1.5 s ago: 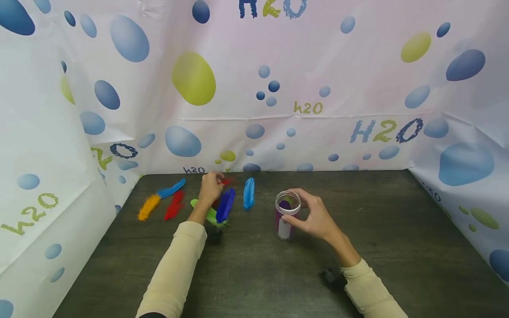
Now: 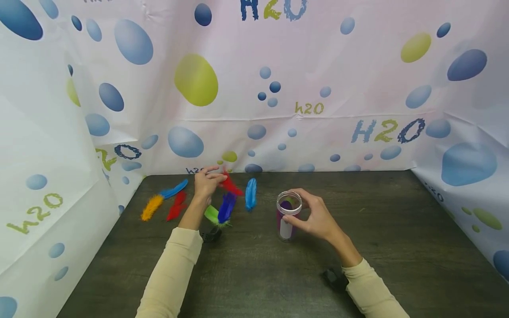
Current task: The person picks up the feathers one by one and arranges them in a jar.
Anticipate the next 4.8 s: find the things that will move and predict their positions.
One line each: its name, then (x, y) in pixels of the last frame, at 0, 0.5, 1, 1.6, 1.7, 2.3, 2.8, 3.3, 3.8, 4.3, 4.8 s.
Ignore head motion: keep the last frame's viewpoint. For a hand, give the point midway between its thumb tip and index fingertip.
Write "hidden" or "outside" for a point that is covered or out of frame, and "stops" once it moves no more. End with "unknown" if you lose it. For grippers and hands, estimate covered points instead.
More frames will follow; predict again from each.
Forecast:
red feather: (231, 185) (239, 186) (248, 179) (262, 173) (265, 173) (275, 182) (279, 188) (283, 192) (284, 196) (286, 204) (286, 204)
left hand: (222, 172) (228, 171) (237, 160) (253, 151) (255, 151) (267, 161) (276, 167) (281, 175) (282, 181) (281, 184) (263, 178)

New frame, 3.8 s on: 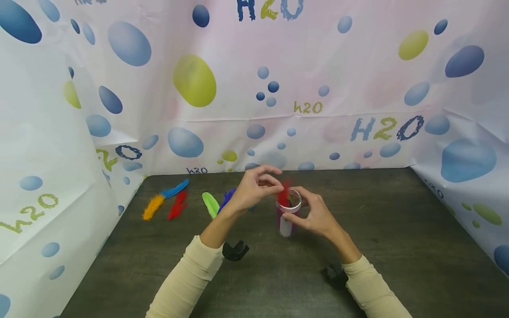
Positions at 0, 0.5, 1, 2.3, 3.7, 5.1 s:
dark blue feather: (228, 197) (228, 197) (228, 197) (231, 204) (236, 205) (235, 201)
left hand: (281, 181) (281, 184) (262, 178) (232, 186) (232, 191) (234, 177)

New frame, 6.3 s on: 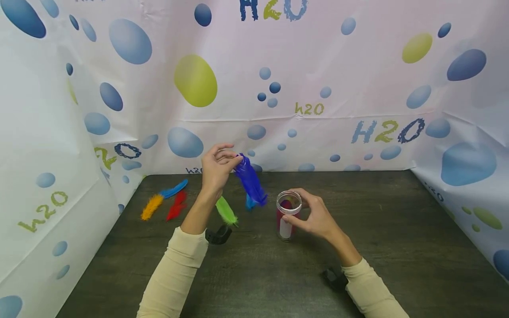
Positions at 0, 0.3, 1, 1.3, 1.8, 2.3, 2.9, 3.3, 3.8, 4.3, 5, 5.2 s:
dark blue feather: (251, 180) (258, 175) (271, 175) (276, 179) (280, 186) (282, 189) (287, 206) stops
left hand: (238, 151) (244, 146) (259, 146) (265, 149) (271, 155) (276, 161) (286, 175) (273, 172) (246, 173) (212, 175) (175, 185) (174, 187)

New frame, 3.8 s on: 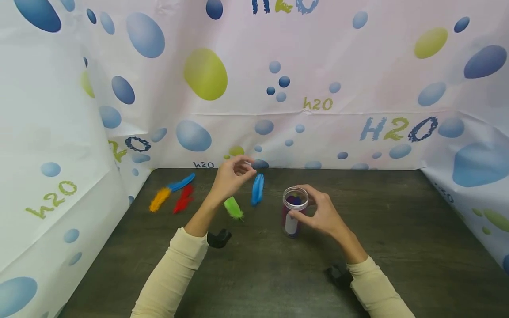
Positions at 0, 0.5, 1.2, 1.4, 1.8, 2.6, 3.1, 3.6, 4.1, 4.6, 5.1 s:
fluffy red feather: (184, 199) (184, 199) (184, 199) (184, 199) (184, 199) (189, 193) (193, 188) (194, 189) (198, 186) (203, 181) (220, 180)
left hand: (254, 167) (220, 170) (183, 179) (182, 181) (185, 182) (187, 187) (192, 184) (194, 178) (197, 177) (204, 170) (213, 161)

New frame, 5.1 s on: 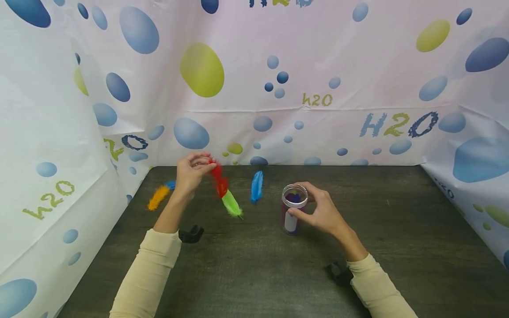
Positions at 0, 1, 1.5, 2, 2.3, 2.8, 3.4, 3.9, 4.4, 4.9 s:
fluffy red feather: (219, 178) (248, 171) (267, 172) (285, 173) (290, 177) (298, 174) (294, 189) (299, 196) stops
left hand: (212, 159) (242, 150) (259, 145) (277, 146) (283, 149) (289, 148) (288, 171) (287, 177) (278, 179) (238, 183)

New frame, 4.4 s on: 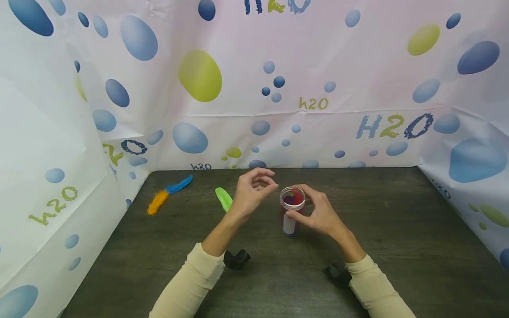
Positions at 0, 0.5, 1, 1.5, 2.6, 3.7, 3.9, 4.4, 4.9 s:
orange feather: (157, 201) (157, 201) (157, 201) (157, 201) (164, 193) (171, 198) (176, 196) (190, 193) (206, 188)
left hand: (276, 181) (236, 185) (201, 188) (176, 187) (162, 191) (171, 186) (178, 182) (188, 178) (202, 170)

